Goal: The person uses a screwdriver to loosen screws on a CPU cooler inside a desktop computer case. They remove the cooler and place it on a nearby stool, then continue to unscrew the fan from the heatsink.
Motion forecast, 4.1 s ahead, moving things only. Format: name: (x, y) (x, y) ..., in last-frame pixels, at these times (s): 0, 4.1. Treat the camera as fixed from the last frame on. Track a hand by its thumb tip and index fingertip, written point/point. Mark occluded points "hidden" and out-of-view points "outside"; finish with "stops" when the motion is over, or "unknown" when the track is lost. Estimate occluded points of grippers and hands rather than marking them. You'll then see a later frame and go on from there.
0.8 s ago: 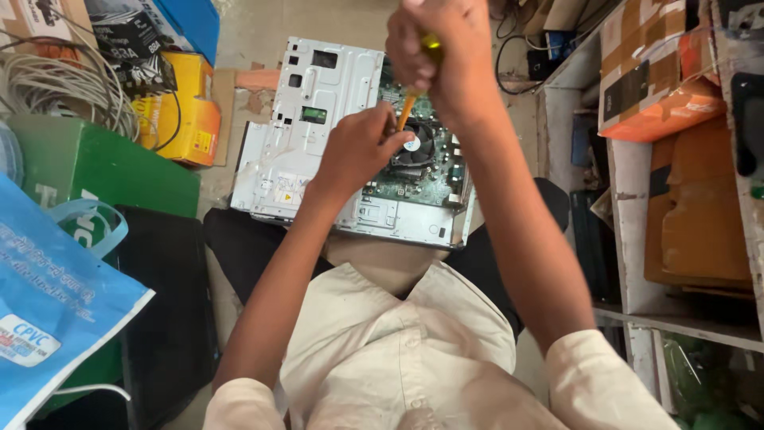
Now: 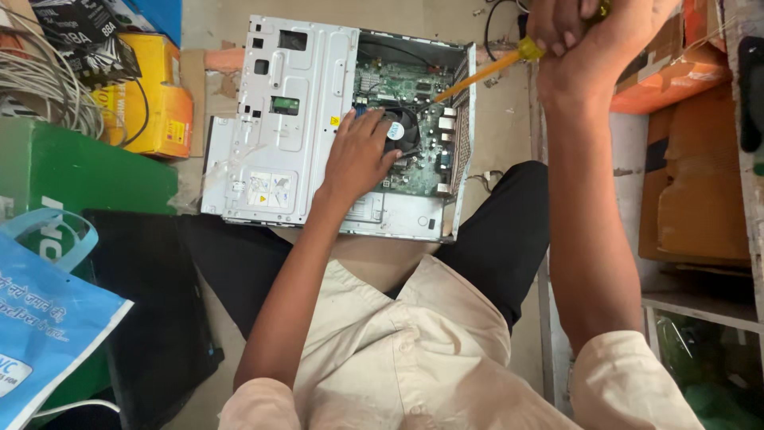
yellow screwdriver: (516, 56) (460, 14)
left hand: (396, 155)/(388, 123) (447, 57)/(444, 44)

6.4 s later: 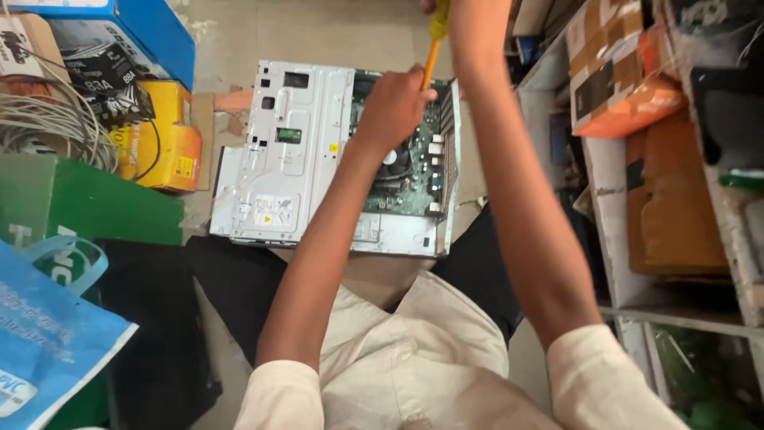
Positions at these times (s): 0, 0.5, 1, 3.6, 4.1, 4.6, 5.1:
yellow screwdriver: (434, 50) (438, 63) (434, 62) (440, 53) (435, 62) (439, 64) (401, 62)
left hand: (437, 92)/(424, 83) (431, 98)/(427, 91) (433, 97)/(427, 89) (432, 90)/(427, 83) (438, 96)/(430, 80) (444, 98)/(426, 78) (397, 91)/(391, 88)

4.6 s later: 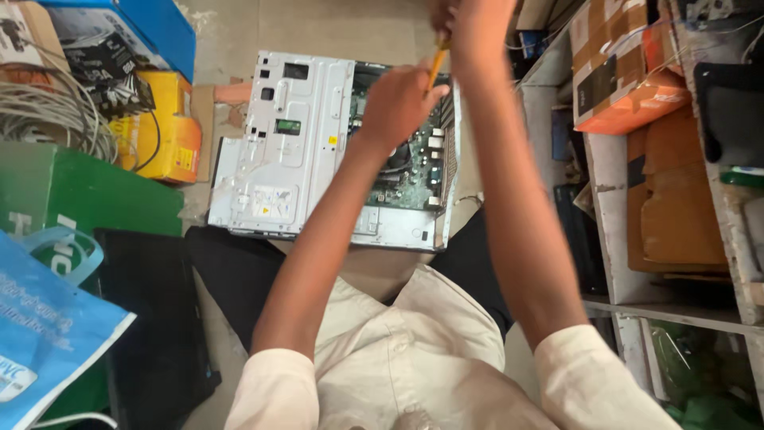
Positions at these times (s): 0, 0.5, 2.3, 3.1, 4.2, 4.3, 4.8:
yellow screwdriver: (439, 57) (401, 54) (386, 36) (384, 37) (389, 58) (392, 41) (415, 39)
left hand: (444, 92)/(427, 71) (397, 84)/(390, 81) (382, 81)/(379, 75) (380, 83)/(377, 71) (386, 95)/(379, 88) (389, 87)/(383, 76) (403, 80)/(393, 74)
right hand: outside/(456, 7) outside/(436, 17) (380, 14)/(400, 28) unknown

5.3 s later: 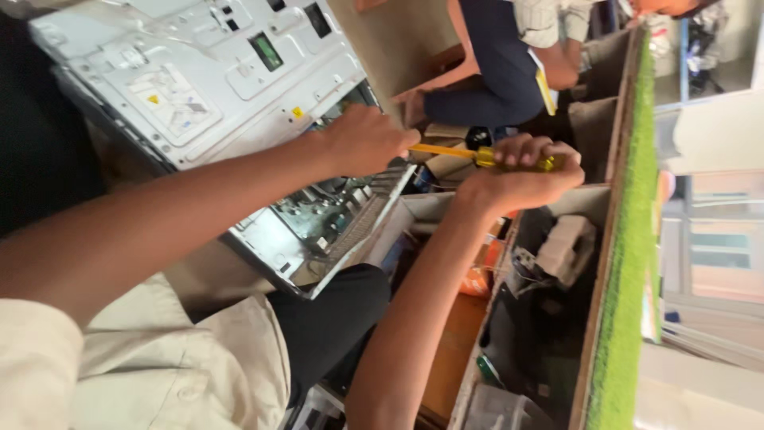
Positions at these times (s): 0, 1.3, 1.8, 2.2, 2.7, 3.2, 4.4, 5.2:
yellow screwdriver: (466, 153) (383, 126) (376, 96) (389, 105) (408, 101) (413, 86) (413, 88) (398, 113)
left hand: (399, 153)/(398, 144) (360, 138)/(366, 122) (363, 120)/(365, 111) (370, 133)/(373, 109) (370, 129)/(366, 101) (371, 119)/(367, 104) (375, 121)/(373, 102) (377, 127)/(375, 104)

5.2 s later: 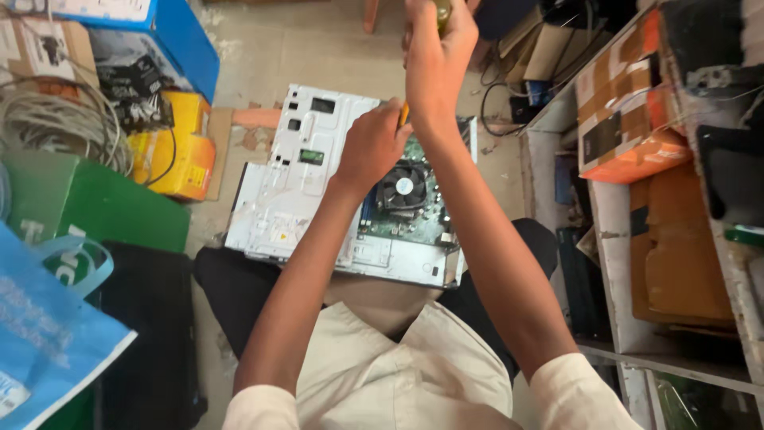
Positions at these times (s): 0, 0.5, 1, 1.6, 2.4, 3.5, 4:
yellow screwdriver: (406, 107) (405, 81) (401, 95) (421, 100) (414, 92) (620, 143) outside
left hand: (410, 124)/(396, 111) (410, 121)/(394, 117) (403, 123)/(398, 121) (409, 129)/(409, 122) (407, 126)/(401, 117) (349, 200)/(342, 188) (347, 206)/(342, 193)
right hand: outside/(414, 23) outside/(409, 3) (401, 12)/(398, 29) (435, 30)/(419, 47) (417, 15)/(421, 10) (529, 152)/(548, 161) (713, 207)/(732, 205)

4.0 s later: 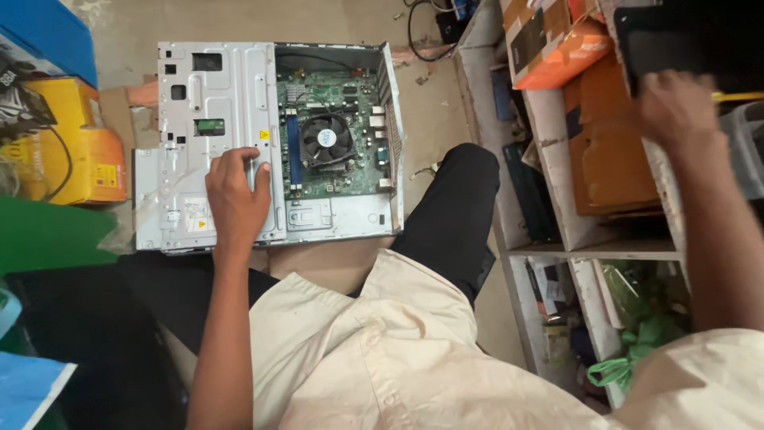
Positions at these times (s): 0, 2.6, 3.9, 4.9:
CPU cooler with black fan and heatsink: (327, 141) (327, 141) (327, 141) (332, 120)
left hand: (267, 168)/(256, 155) (211, 156)/(134, 40) unknown
right hand: (635, 90)/(652, 84) outside unknown

